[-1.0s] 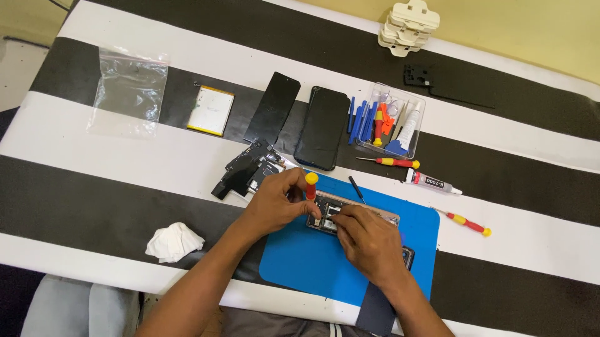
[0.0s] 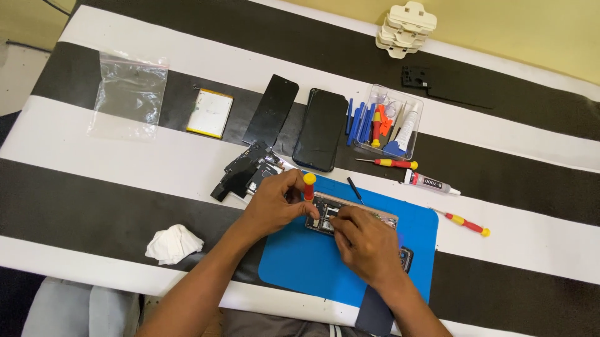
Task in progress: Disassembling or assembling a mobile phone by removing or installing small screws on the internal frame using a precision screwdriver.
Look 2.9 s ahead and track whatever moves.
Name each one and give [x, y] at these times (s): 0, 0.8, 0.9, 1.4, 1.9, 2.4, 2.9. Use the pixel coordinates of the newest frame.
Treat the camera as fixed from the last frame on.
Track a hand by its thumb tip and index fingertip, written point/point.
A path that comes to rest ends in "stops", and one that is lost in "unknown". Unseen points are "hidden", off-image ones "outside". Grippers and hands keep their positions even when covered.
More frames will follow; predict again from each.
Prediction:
red and yellow precision screwdriver: [309, 188] [308, 187] [307, 186] [308, 186] [306, 185] [309, 186] [321, 205]
metal tweezers: [329, 218] [329, 219] [329, 218] [327, 218] [328, 218] [368, 190] [373, 184]
left hand: [321, 216]/[302, 197] [320, 213]/[304, 196] [319, 213]/[305, 196] [319, 210]/[305, 195] [317, 209]/[305, 193] [319, 214]/[307, 194] [328, 235]/[319, 208]
right hand: [335, 226]/[332, 220] [338, 217]/[336, 219] [336, 217]/[335, 218] [337, 220]/[335, 220] [337, 219]/[334, 221] [372, 196]/[368, 189] [320, 210]/[319, 194]

